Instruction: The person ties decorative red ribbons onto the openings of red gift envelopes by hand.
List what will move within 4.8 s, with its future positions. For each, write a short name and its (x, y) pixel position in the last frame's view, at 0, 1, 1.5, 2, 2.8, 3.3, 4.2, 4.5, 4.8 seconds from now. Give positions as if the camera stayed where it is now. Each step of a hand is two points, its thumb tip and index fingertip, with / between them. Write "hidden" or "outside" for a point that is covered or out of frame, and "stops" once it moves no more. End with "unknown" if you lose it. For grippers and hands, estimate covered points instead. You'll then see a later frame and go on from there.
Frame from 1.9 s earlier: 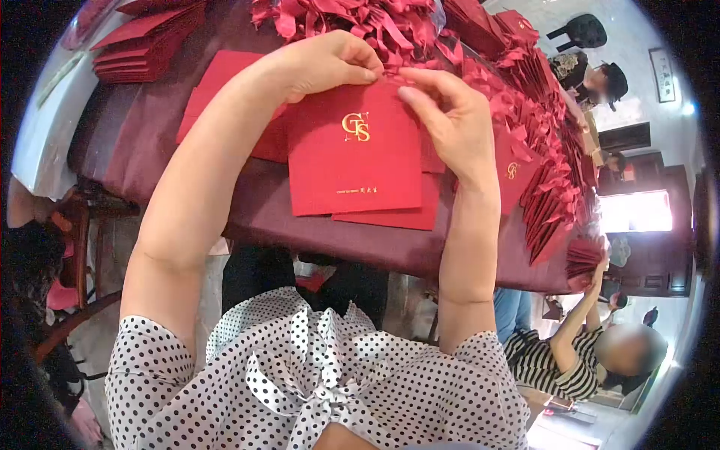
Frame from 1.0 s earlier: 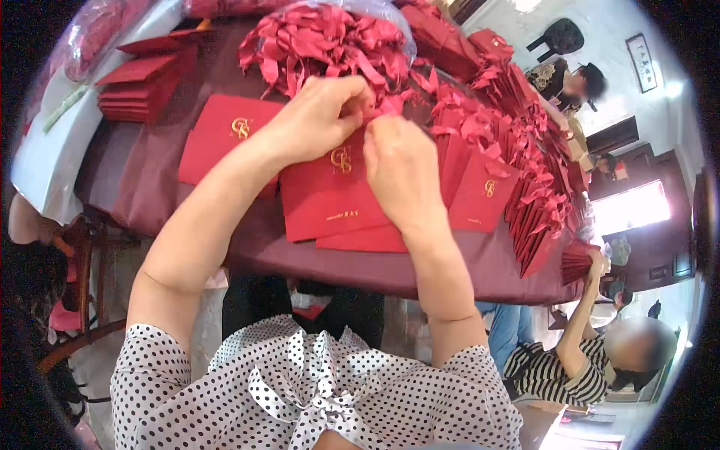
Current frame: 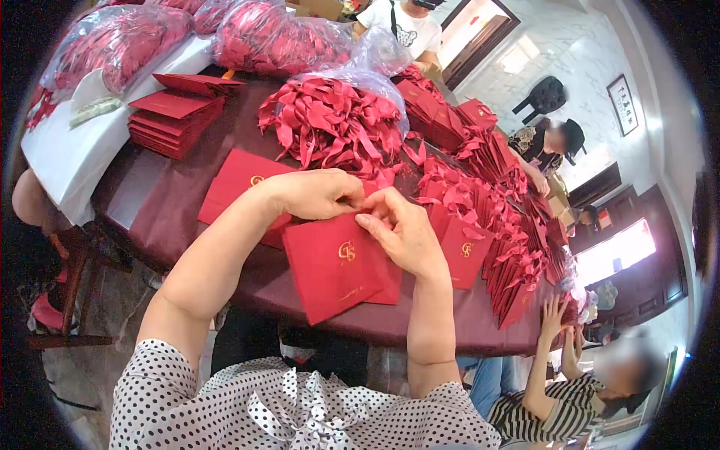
red paper gift bag with gold logo: (338, 265) (352, 220) (359, 217) (373, 222) (369, 234) (369, 245) (372, 242) (372, 246) (370, 256)
red satin ribbon: (369, 191) (406, 195) (438, 194) (397, 185) (394, 189) (387, 191) (385, 194) (388, 196) (393, 204)
left hand: (346, 216)/(349, 210) (350, 183)/(334, 174) (353, 183)/(335, 173) (368, 164)/(365, 176) (370, 179)/(371, 191) (373, 194)/(380, 203) (370, 196)/(360, 196) (371, 204)/(361, 200) (380, 213)/(369, 213)
right hand: (361, 219)/(368, 208) (417, 208)/(430, 189) (501, 236)/(497, 206) (387, 199)/(382, 192) (399, 196)/(398, 193) (393, 194)/(392, 196) (383, 212)/(385, 211) (386, 220)/(389, 220) (390, 217)/(399, 207)

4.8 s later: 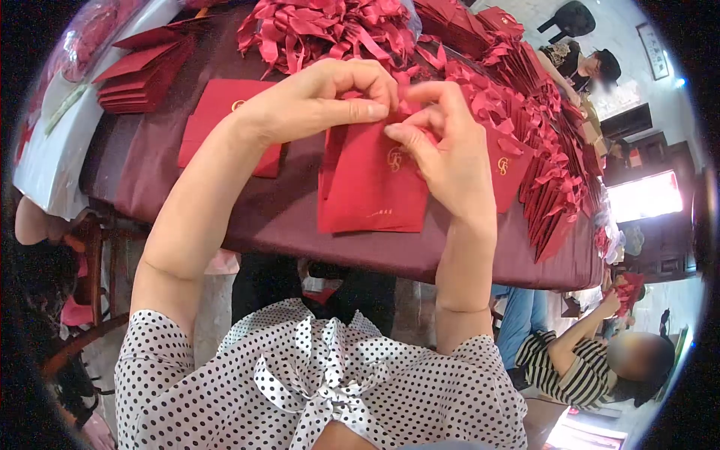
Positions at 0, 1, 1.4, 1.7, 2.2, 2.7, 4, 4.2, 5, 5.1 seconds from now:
red paper gift bag with gold logo: (377, 174) (363, 175) (365, 143) (365, 144) (392, 122) (513, 182) (497, 156) stops
red paper gift bag with gold logo: hidden hidden hidden hidden hidden (387, 131) (361, 160) (363, 155) (355, 152) (356, 151)
red paper gift bag with gold logo: (366, 205) (366, 205) (366, 205) (366, 205) (366, 205) (366, 205) (365, 214) (363, 211) (361, 226) (361, 226)
red satin ribbon: (403, 101) (383, 164) (357, 78) (371, 79) (384, 65) (531, 155) hidden hidden hidden hidden
red satin ribbon: hidden hidden hidden hidden hidden hidden (416, 49) (400, 48) (423, 174) (428, 179)
left hand: (384, 115)/(369, 116) (338, 163)/(332, 149) outside/(300, 8) (317, 2)/(346, 12) outside (359, 90)/(349, 86) (351, 139)/(343, 108) (351, 133)/(342, 103) (351, 116)/(356, 104) (352, 117)/(360, 103)
right hand: (401, 119)/(412, 106) (367, 168)/(384, 146) (379, 181)/(422, 168) (376, 175)/(414, 156) (388, 161)/(435, 140) (511, 162)/(548, 143) (418, 56)/(416, 49) (412, 51)/(399, 41) (406, 105)/(404, 96) (394, 109)/(393, 100)

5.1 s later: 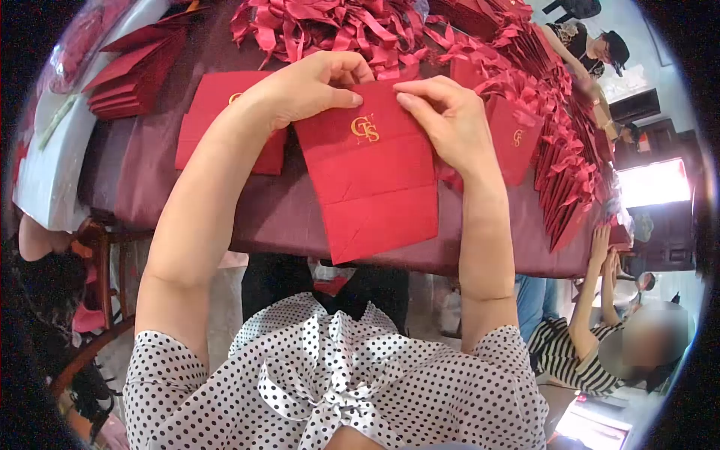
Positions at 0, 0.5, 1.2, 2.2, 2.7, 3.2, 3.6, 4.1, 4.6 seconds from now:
red paper gift bag with gold logo: (366, 142) (363, 151) (357, 157) (358, 123) (360, 119) (369, 132) (362, 136) (374, 141) (372, 144)
red satin ribbon: (446, 171) (386, 92) (385, 90) (426, 85) (520, 79) (410, 85) (369, 64) (377, 70) (368, 76)
left hand: (360, 104)/(368, 90) (372, 104)/(373, 97) (366, 87)/(373, 95) (326, 70)/(305, 60) (338, 66)/(308, 58) (366, 41)/(368, 68) (362, 45)/(365, 67) (344, 77)/(354, 74) (357, 75)/(344, 80)
right hand: (406, 95)/(405, 85) (395, 104)/(399, 105) (386, 114)/(393, 95) (418, 117)/(437, 76) (597, 145)/(606, 101) (413, 103)/(399, 85) (380, 90)/(374, 83) (388, 78)/(384, 73) (382, 89)/(385, 79)

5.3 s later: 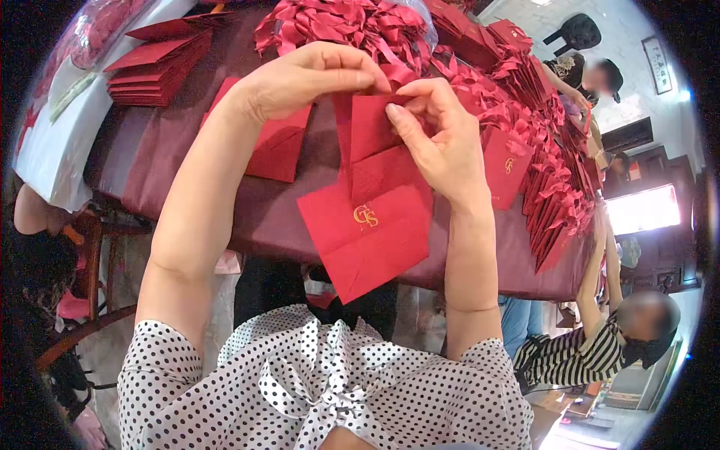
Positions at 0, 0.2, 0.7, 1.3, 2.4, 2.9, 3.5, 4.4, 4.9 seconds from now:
red paper gift bag with gold logo: (385, 152) (375, 156) (372, 159) (418, 100) (395, 88) (384, 175) (350, 178) (354, 168) (357, 171)
red satin ribbon: (394, 90) (382, 99) (372, 121) (387, 66) (403, 47) (403, 100) hidden hidden hidden
red satin ribbon: hidden hidden hidden hidden hidden hidden (418, 99) (434, 91) (389, 115)
left hand: (375, 81)/(382, 93) (366, 103)/(366, 110) (346, 134)/(352, 125) (342, 33)/(337, 40) (339, 21)/(353, 16) (353, 9)/(358, 10) (371, 140)/(360, 117) (360, 105)/(363, 106) (375, 110)/(373, 109)
right hand: (394, 111)/(405, 98) (383, 120)/(395, 103) (380, 136)/(390, 115) (414, 120)/(443, 115) (439, 111)/(445, 87) (418, 102)/(426, 130) (435, 100)/(430, 89) (445, 91)/(448, 87) (397, 125)/(397, 123)

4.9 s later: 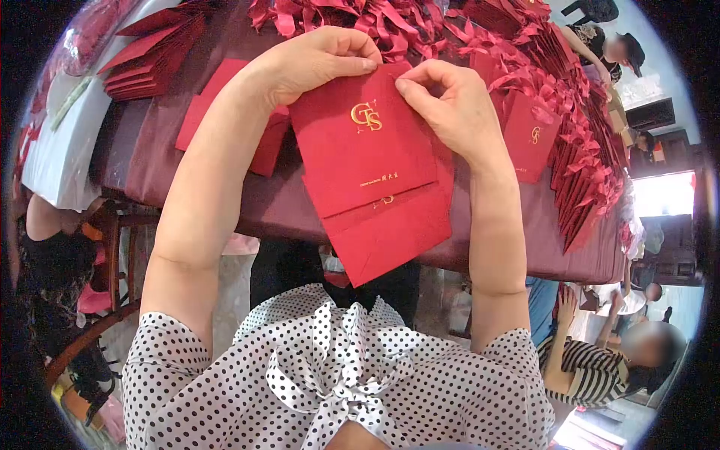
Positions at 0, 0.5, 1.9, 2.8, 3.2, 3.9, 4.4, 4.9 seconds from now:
red paper gift bag with gold logo: (364, 141) (367, 142) (379, 143) (379, 145) (381, 144) (394, 141) (384, 159) (379, 160)
red satin ribbon: (396, 77) (398, 80) (394, 73) (400, 83) (413, 71) (418, 56) (405, 74) (405, 76)
left hand: (380, 72)/(378, 71) (377, 84)/(374, 76) (384, 68)/(387, 70) (386, 67)/(389, 73) (387, 75)/(391, 76) (396, 60)/(401, 66) (391, 82)/(390, 78) (393, 77)/(399, 88)
right hand: (406, 87)/(406, 86) (407, 82)/(415, 84) (405, 79)/(409, 73) (411, 84)/(416, 82) (421, 79)/(426, 76) (428, 66)/(434, 60) (416, 98)/(415, 90) (408, 95)/(413, 78)

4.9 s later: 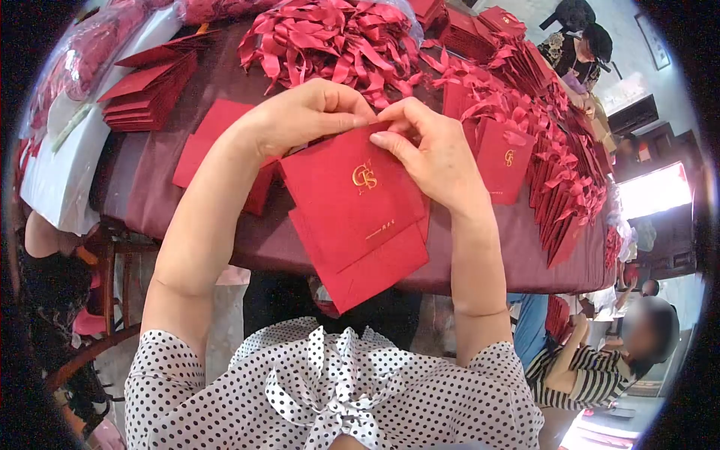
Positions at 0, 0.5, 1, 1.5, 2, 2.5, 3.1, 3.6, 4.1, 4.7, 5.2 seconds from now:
red paper gift bag with gold logo: (357, 197) (360, 191) (369, 161) (371, 143) (387, 152) (389, 164) (385, 175) (380, 180) (376, 190) (421, 146) (413, 165)
red satin ribbon: (377, 118) (359, 108) (412, 108) (458, 93) (413, 108) (395, 106) (384, 110) (391, 105) (376, 131) (386, 102) (393, 75)
left hand: (366, 121)/(372, 129) (332, 96)/(334, 87) (353, 122)/(340, 110) (354, 102)/(345, 96) (360, 76)/(364, 87) (362, 85)/(371, 90) (381, 96)/(373, 110) (381, 108)/(380, 119) (353, 152)/(352, 144) (345, 66)/(358, 78) (319, 43)/(337, 49)
right hand: (380, 136)/(385, 119) (381, 136)/(398, 119) (407, 120)/(410, 98) (580, 122)/(559, 78) (412, 111)/(414, 91) (401, 106)/(394, 98) (391, 120)/(391, 116) (379, 131)/(392, 132) (364, 167)/(386, 137) (410, 165)/(429, 152) (457, 138)/(468, 134)

